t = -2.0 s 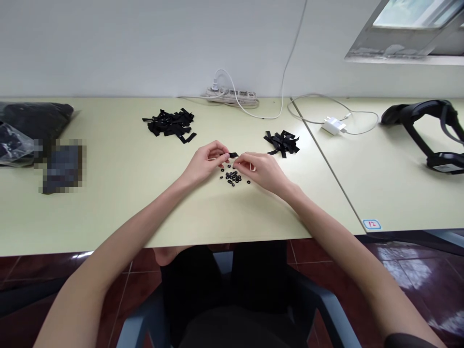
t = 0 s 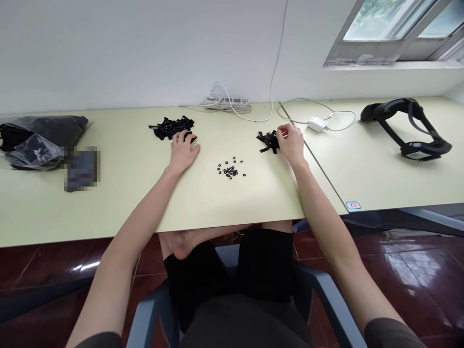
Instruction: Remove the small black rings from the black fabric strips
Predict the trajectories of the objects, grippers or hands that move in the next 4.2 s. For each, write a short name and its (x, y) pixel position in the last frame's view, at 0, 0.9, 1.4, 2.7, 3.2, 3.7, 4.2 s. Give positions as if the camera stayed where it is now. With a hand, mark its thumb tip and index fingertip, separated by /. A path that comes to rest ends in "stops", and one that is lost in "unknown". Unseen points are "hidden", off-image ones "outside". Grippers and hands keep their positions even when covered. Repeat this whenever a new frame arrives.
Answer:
black fabric strip: (192, 139) (192, 144) (227, 150) (221, 153) (220, 154) (222, 156) (224, 157)
left hand: (198, 146)/(197, 139) (192, 145)/(196, 148) (231, 151)/(227, 153) (230, 154)/(229, 156) (231, 155)/(232, 159) (231, 157)/(234, 160) (231, 161)/(233, 163)
right hand: (280, 131)/(276, 131) (247, 146)/(242, 149) (226, 152)/(231, 153) (228, 154)/(238, 162) (232, 154)/(238, 164) (235, 156)/(240, 165) (235, 160)/(237, 167)

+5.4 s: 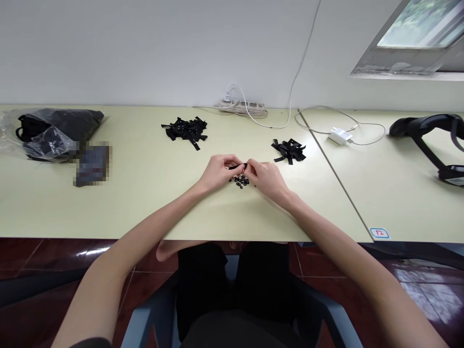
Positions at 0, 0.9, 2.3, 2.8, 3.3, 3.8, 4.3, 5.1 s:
left hand: (247, 168)/(245, 170) (248, 164)/(241, 173) (250, 163)/(239, 176) (248, 164)/(239, 177) (253, 162)/(239, 174) (252, 164)/(238, 176) (253, 164)/(238, 176) (241, 156)/(237, 166)

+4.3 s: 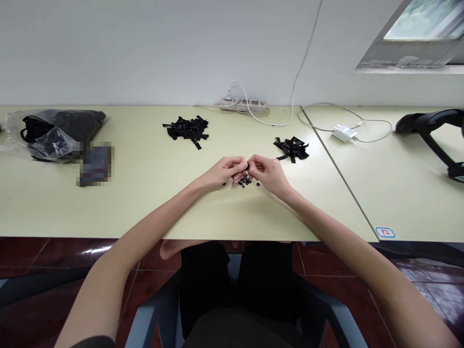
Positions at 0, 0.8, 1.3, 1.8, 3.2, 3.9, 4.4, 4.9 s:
black fabric strip: (246, 165) (238, 160) (242, 158) (249, 162) (299, 143) hidden hidden hidden
black fabric strip: (197, 144) (197, 144) (197, 144) (197, 144) (197, 144) (195, 144) (232, 151) (244, 156)
left hand: (254, 163)/(239, 176) (242, 155)/(239, 165) (242, 158)/(237, 168) (246, 165)/(239, 175) (189, 138)/(191, 137) (197, 146)/(196, 146) (225, 142)/(222, 150) (243, 147)/(240, 161)
right hand: (247, 165)/(250, 173) (249, 169)/(252, 176) (247, 162)/(246, 168) (243, 164)/(259, 168) (303, 128)/(308, 139) (285, 137)/(286, 139) (255, 155)/(254, 156) (245, 162)/(254, 173)

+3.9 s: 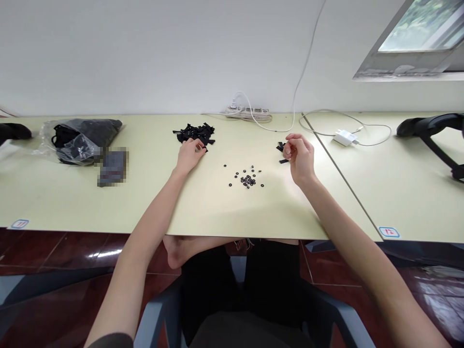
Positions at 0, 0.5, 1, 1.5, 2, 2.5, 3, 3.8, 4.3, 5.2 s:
black fabric strip: (204, 148) (238, 153) (249, 157) (250, 159) (248, 160) (250, 163) stops
left hand: (205, 150)/(204, 150) (231, 146)/(228, 153) (248, 149)/(245, 163) (249, 158)/(246, 163) (253, 163)/(248, 166) (255, 164)/(249, 168) (253, 166)/(249, 174) stops
right hand: (288, 140)/(288, 142) (259, 157)/(258, 158) (250, 164)/(258, 174) (254, 163)/(258, 164) (249, 162)/(255, 171) (253, 164)/(257, 172) (254, 166)/(257, 173) (254, 166)/(255, 173) (255, 166)/(255, 174) (256, 167)/(260, 174)

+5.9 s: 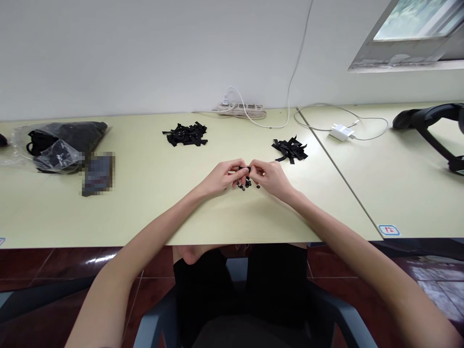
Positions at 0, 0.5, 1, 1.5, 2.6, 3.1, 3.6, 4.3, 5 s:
black fabric strip: (247, 169) (248, 169) (248, 170) (248, 170) (248, 170) (247, 168) (243, 165) (240, 162) (244, 167)
left hand: (252, 170)/(246, 179) (252, 170)/(246, 179) (252, 171)/(247, 180) (253, 172)/(247, 180) (253, 170)/(246, 179) (250, 167)/(245, 176) (247, 162)/(241, 172) (244, 158)/(237, 167) (246, 162)/(241, 173)
right hand: (252, 171)/(255, 178) (251, 173)/(255, 180) (251, 174)/(255, 180) (251, 175)/(256, 181) (249, 173)/(257, 180) (250, 167)/(252, 179) (245, 165)/(250, 177) (240, 176)/(253, 187) (244, 170)/(242, 167)

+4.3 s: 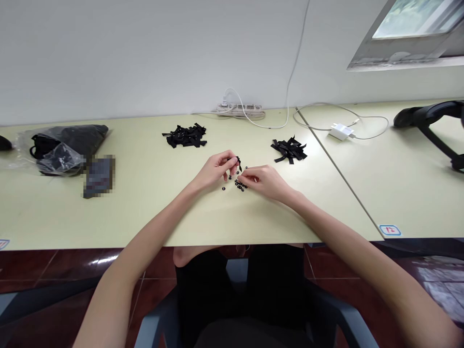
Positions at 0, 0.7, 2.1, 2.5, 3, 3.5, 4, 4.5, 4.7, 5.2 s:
black fabric strip: (239, 162) (242, 168) (243, 172) (243, 171) (245, 173) (245, 173) (243, 171) (245, 171) (245, 169) (276, 143)
left hand: (242, 158)/(236, 168) (244, 162)/(239, 174) (239, 170)/(229, 176) (240, 170)/(229, 176) (241, 171)/(233, 178) (241, 171)/(231, 177) (243, 170)/(232, 178) (243, 168)/(237, 175) (240, 164)/(236, 173) (214, 151)/(214, 156)
right hand: (239, 177)/(251, 188) (242, 170)/(241, 168) (243, 175)/(241, 179) (244, 173)/(242, 176) (245, 175)/(242, 179) (245, 176)/(242, 179) (244, 173)/(241, 176) (243, 174)/(245, 174) (245, 172)/(246, 172) (274, 143)/(278, 142)

